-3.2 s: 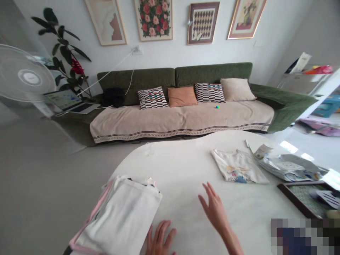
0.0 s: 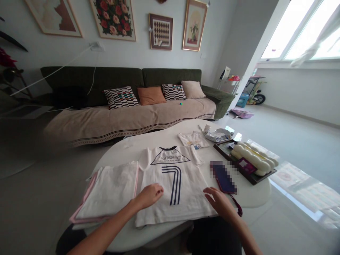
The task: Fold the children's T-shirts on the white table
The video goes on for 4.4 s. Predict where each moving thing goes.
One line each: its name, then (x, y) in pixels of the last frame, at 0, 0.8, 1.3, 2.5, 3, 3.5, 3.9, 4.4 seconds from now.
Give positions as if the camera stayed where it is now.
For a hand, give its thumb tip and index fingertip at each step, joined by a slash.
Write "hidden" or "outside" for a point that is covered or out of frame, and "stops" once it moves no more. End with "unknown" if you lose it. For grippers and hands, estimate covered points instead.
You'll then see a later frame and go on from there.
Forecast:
white jersey with navy collar and number 7: (173, 186) (173, 185) (174, 185) (176, 176) (174, 173) (178, 178) stops

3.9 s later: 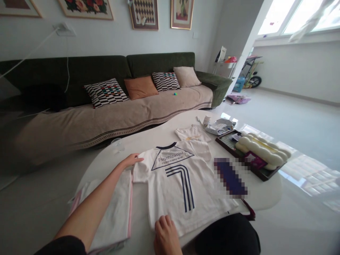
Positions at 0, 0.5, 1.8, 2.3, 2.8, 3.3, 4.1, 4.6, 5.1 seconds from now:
white jersey with navy collar and number 7: (178, 186) (180, 188) (188, 187) (188, 189) (181, 194) (182, 196) (170, 201) (170, 194) (171, 195)
right hand: (160, 236)/(155, 232) (169, 238)/(160, 233) unknown

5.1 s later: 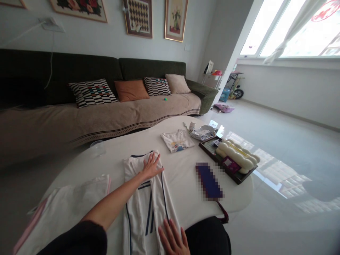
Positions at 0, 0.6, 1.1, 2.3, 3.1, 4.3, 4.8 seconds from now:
white jersey with navy collar and number 7: (149, 200) (141, 210) (136, 250) (147, 210) (146, 210) (145, 196) (152, 207)
left hand: (163, 170)/(159, 157) outside/(144, 248) outside (148, 199)/(146, 184) (140, 221)/(141, 203) (151, 203)/(152, 187) (135, 189)/(132, 182)
right hand: (165, 244)/(158, 231) (173, 243)/(154, 231) (172, 220)/(172, 220) (152, 197)/(156, 181) (145, 226)/(146, 208) (164, 199)/(162, 192) (173, 187)/(173, 183)

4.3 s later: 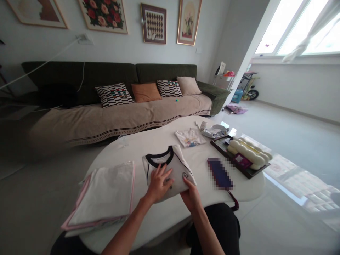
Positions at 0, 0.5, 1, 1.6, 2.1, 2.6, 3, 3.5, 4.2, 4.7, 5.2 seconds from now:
white jersey with navy collar and number 7: (170, 172) (173, 185) (175, 184) (175, 184) (180, 181) (193, 140) (191, 137) (190, 140) stops
white T-shirt with pink print: (105, 194) (105, 194) (105, 194) (105, 194) (105, 194) (105, 194) (105, 194) (105, 194) (116, 197) (111, 197) (117, 201)
left hand: (173, 180)/(173, 169) (156, 173)/(153, 168) (158, 169)/(156, 165) (159, 188)/(156, 184) (167, 180)/(166, 174) (183, 139)/(181, 135) (176, 153)/(173, 148) (120, 189)/(118, 180) (117, 174)/(119, 173) (132, 225)/(134, 227) (108, 222)/(109, 223)
right hand: (183, 178)/(180, 175) (189, 173)/(188, 171) (191, 168)/(193, 162) (192, 184)/(194, 179) (194, 176)/(192, 175) (205, 136)/(205, 135) (187, 147)/(187, 141) (172, 176)/(170, 168) (153, 207)/(149, 199) (140, 216)/(130, 203) (151, 202)/(148, 208)

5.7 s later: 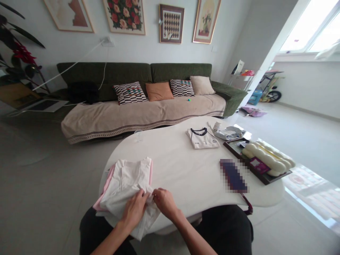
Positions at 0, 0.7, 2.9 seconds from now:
white T-shirt with pink print: (130, 193) (192, 153) (186, 116)
left hand: (144, 203)/(151, 196) (201, 173)/(202, 165) (133, 91)/(133, 90)
right hand: (158, 197)/(153, 194) (207, 129)/(202, 125) (261, 100)/(260, 99)

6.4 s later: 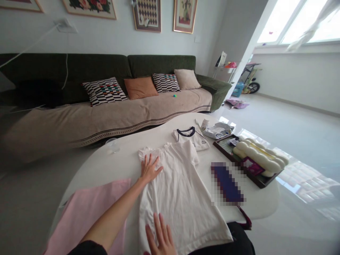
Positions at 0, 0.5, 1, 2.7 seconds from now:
white T-shirt with pink print: (178, 198) (177, 197) (177, 194) (163, 199)
left hand: (162, 167)/(158, 157) (177, 161)/(174, 154) (191, 156)/(191, 156) (179, 168)/(176, 156)
right hand: (147, 246)/(148, 227) (196, 231)/(191, 221) (213, 210)/(213, 211) (186, 235)/(180, 218)

